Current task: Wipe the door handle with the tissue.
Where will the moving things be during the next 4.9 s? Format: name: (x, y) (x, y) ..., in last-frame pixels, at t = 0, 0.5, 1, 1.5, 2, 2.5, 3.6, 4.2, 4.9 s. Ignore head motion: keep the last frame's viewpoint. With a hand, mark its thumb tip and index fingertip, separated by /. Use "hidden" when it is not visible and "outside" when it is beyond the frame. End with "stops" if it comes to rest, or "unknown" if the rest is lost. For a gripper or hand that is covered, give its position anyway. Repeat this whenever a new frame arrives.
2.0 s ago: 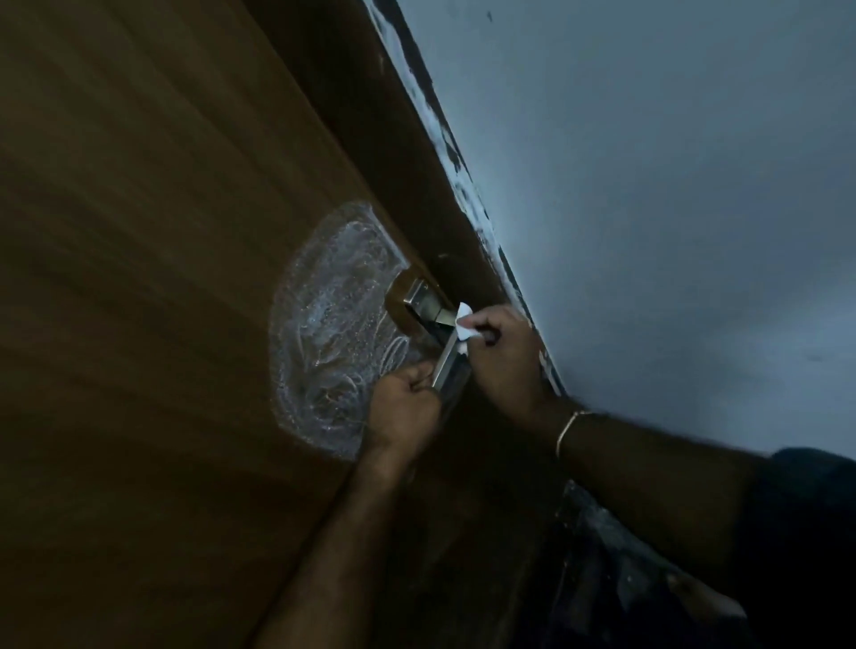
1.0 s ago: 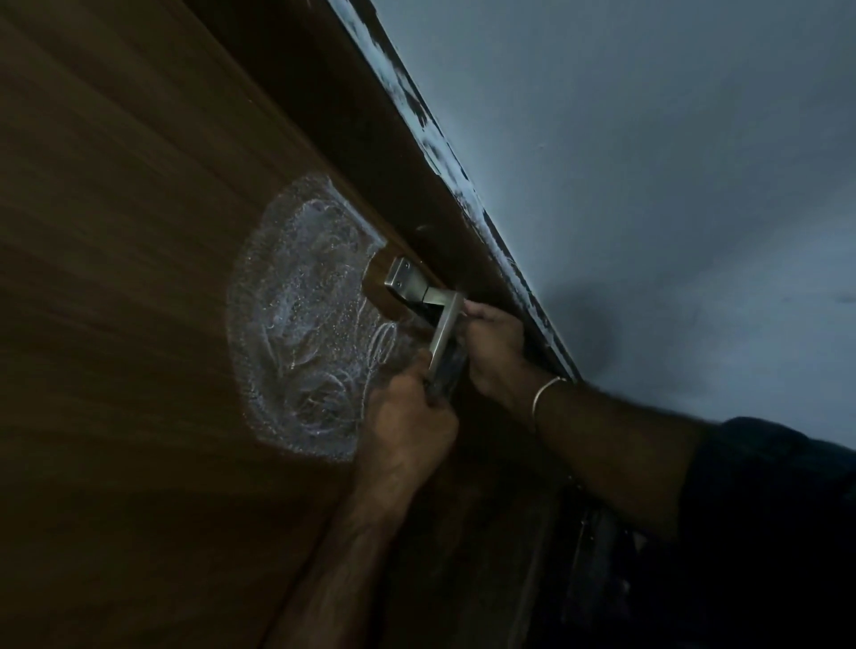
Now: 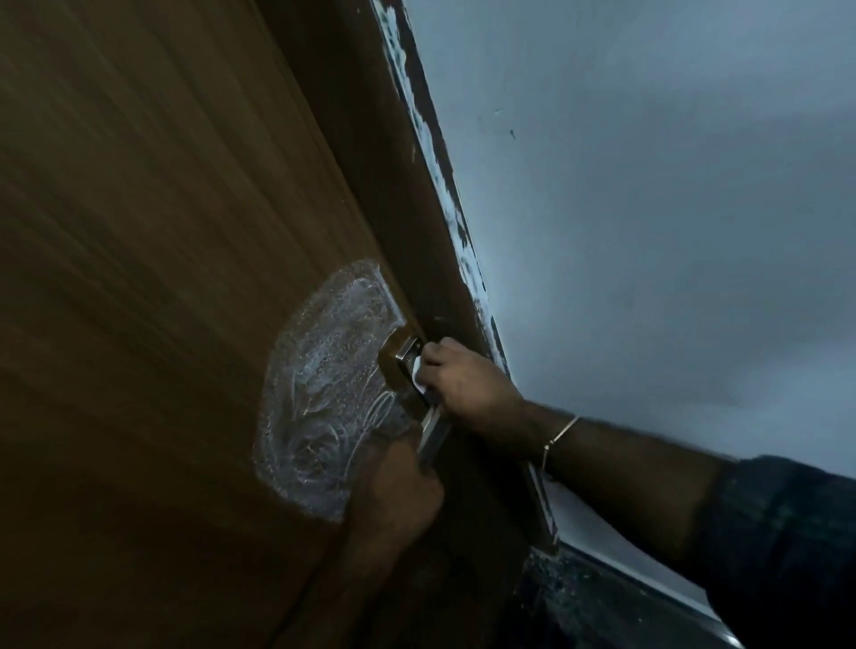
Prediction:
white folded tissue: (419, 373) (417, 337) (427, 344) (398, 343) (394, 356) (431, 357) hidden (414, 404) (468, 378)
left hand: (428, 466)/(430, 431) (423, 462)/(426, 430) (440, 459)/(436, 445) (431, 465)/(433, 432) (434, 464)/(433, 435) (435, 465)/(440, 437) (426, 463)/(449, 431) (410, 521)/(437, 460) (413, 479)/(405, 425)
right hand: (430, 394)/(422, 385) (432, 353)/(412, 342) (434, 360)/(421, 338) (419, 374)/(402, 358) (416, 392)/(401, 371) (433, 399)/(425, 390) (444, 407)/(435, 389) (409, 412)/(410, 387) (470, 390)/(466, 382)

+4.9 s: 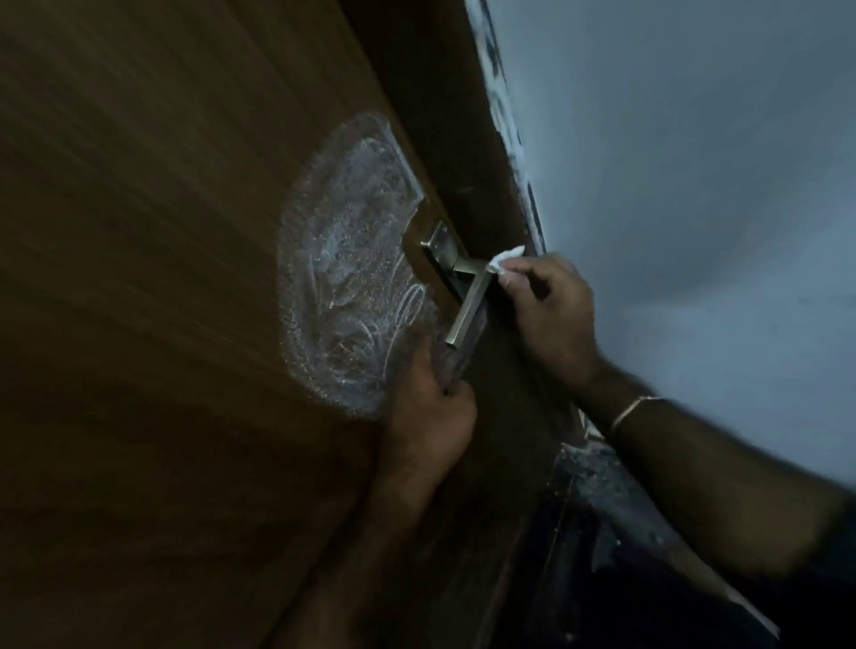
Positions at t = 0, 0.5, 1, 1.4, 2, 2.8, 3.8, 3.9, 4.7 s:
white folded tissue: (506, 260) (499, 267) (492, 273) (487, 278) (465, 361) (480, 315) (460, 306) (461, 303) (457, 279)
left hand: (458, 370)/(442, 317) (476, 345)/(479, 333) (470, 343)/(478, 328) (467, 344)/(476, 331) (437, 339)/(443, 341) (474, 356)/(486, 335) (441, 312)/(403, 283) (446, 312)/(400, 279) (428, 284)/(442, 252)
right hand: (509, 273)/(503, 266) (478, 283)/(469, 281) (464, 280)/(451, 281) (496, 279)/(483, 264) (471, 362)/(448, 346) (485, 309)/(481, 304) (484, 294)/(485, 288) (487, 276)/(484, 247) (462, 262)/(464, 267)

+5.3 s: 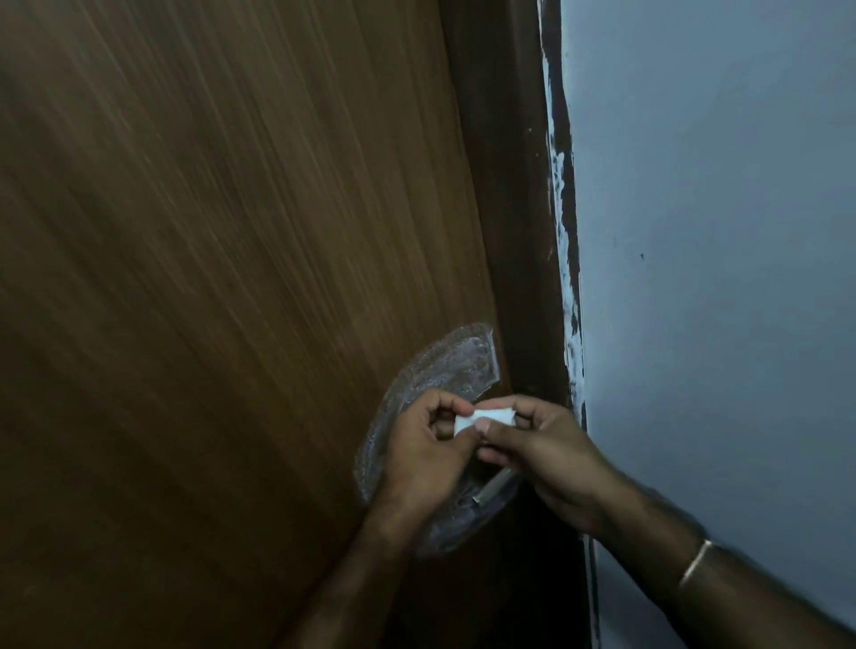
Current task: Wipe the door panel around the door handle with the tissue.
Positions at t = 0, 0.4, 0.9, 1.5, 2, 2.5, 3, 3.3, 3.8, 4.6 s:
white folded tissue: (484, 420) (491, 341) (476, 330) (479, 346) (482, 356) (493, 378) (466, 387) (462, 356) (450, 334) (401, 381)
left hand: (481, 425)/(476, 412) (443, 392)/(452, 358) (390, 406)/(375, 330) (355, 430)/(372, 338) (354, 425)/(372, 339) (347, 427)/(372, 340) (348, 427)/(371, 341) (351, 429)/(372, 342) (348, 421)/(364, 346) (343, 427)/(346, 358)
right hand: (476, 427)/(471, 411) (492, 348)/(487, 331) (474, 353)/(477, 323) (486, 355)/(480, 341) (469, 400)/(478, 358) (477, 416)/(490, 378) (450, 440)/(462, 392) (443, 413)/(458, 364) (433, 392)/(447, 339) (399, 446)/(399, 388)

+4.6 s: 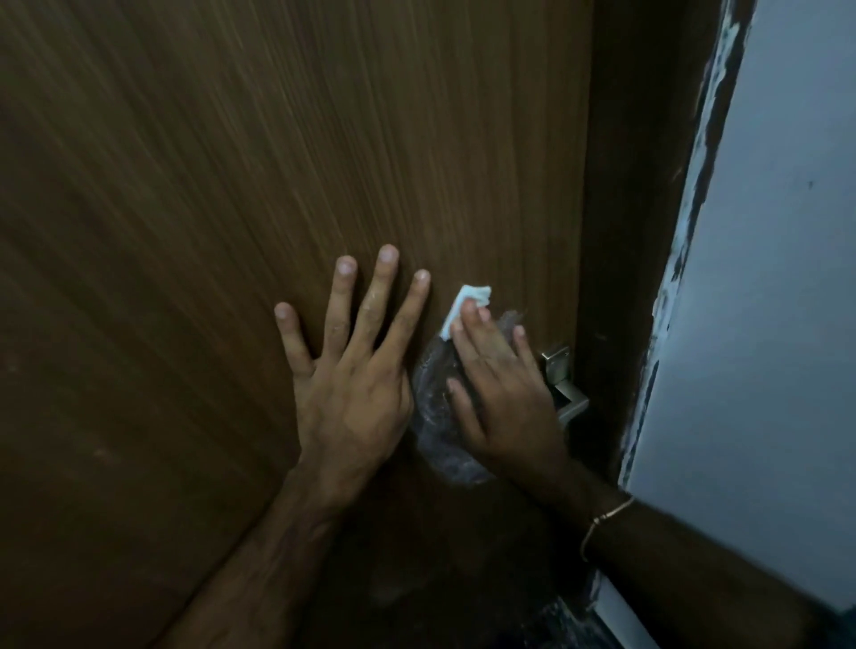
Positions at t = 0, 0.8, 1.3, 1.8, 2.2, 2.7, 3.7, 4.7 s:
white folded tissue: (464, 308) (476, 297) (498, 304) (537, 286) (493, 318) (451, 325) (451, 331) (494, 340)
left hand: (401, 346)/(412, 272) (368, 369)/(383, 296) (368, 376)/(382, 300) (368, 373)/(381, 300) (367, 376)/(379, 305) (355, 395)/(364, 326) (349, 415)/(358, 347) (370, 402)/(359, 346)
right hand: (454, 376)/(461, 315) (456, 364)/(474, 304) (475, 369)/(497, 310) (502, 351)/(531, 291) (466, 385)/(489, 324) (428, 399)/(445, 336) (436, 404)/(448, 342) (477, 405)/(492, 344)

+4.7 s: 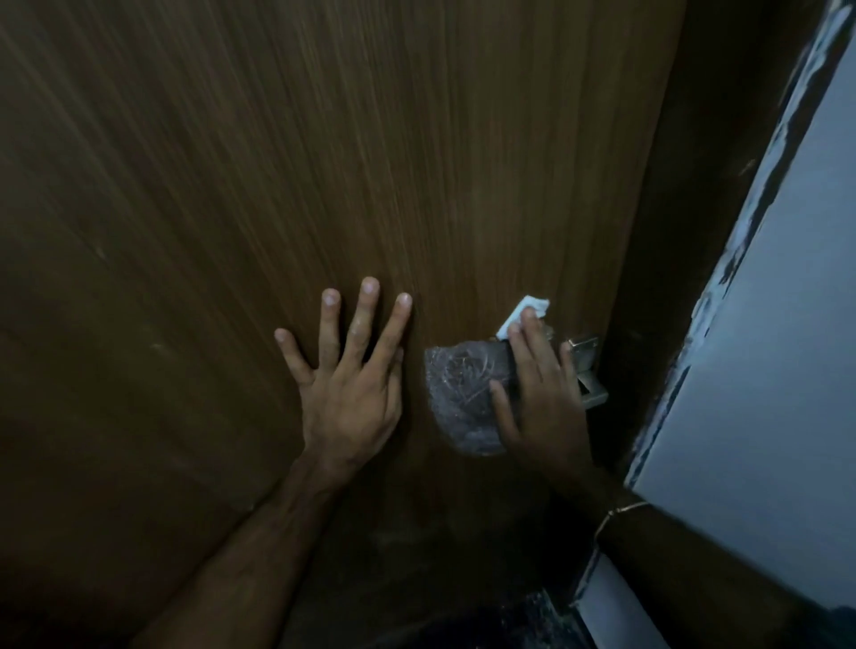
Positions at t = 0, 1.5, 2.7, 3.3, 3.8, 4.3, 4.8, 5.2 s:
white folded tissue: (523, 316) (498, 317) (484, 342) (539, 339) (528, 356) (447, 388) (437, 377) (486, 380)
left hand: (394, 352)/(392, 297) (392, 357)/(393, 304) (390, 356)/(392, 304) (393, 357)/(393, 304) (392, 362)/(393, 309) (401, 390)/(402, 339) (402, 392)/(403, 340) (408, 389)/(404, 340)
right hand: (495, 376)/(520, 320) (452, 376)/(496, 322) (439, 396)/(481, 345) (487, 376)/(539, 339) (486, 391)/(527, 352) (416, 440)/(445, 386) (404, 438)/(434, 382) (434, 431)/(481, 381)

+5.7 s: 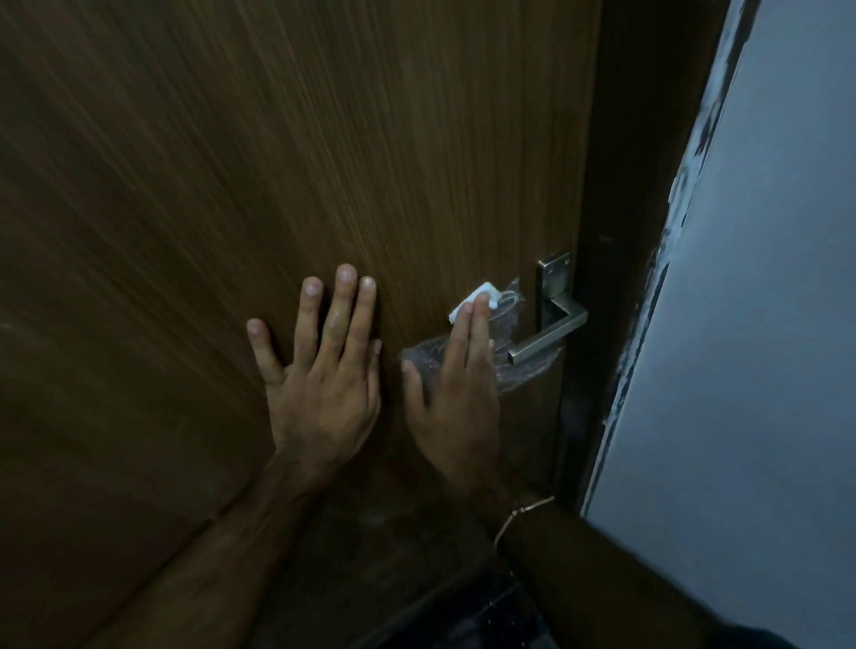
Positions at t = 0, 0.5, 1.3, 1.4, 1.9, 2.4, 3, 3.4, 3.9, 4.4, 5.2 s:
white folded tissue: (475, 301) (500, 291) (426, 335) (433, 343) (409, 359) (436, 343) (434, 362) (435, 386) (439, 400) (458, 399) (475, 395)
left hand: (367, 340)/(352, 282) (368, 339)/(353, 280) (368, 341)/(355, 281) (365, 341)/(353, 281) (365, 341)/(354, 281) (365, 340)/(355, 281) (367, 339)/(359, 282) (370, 346)/(361, 288) (374, 348)/(365, 292) (377, 349)/(367, 293) (392, 356)/(380, 305)
right hand: (404, 359)/(469, 302) (435, 313)/(500, 279) (380, 401)/(420, 339) (391, 403)/(429, 346) (385, 433)/(404, 364) (398, 419)/(430, 347) (403, 436)/(431, 366) (410, 451)/(434, 380) (410, 464)/(436, 395) (434, 459)/(455, 396) (451, 450)/(472, 391)

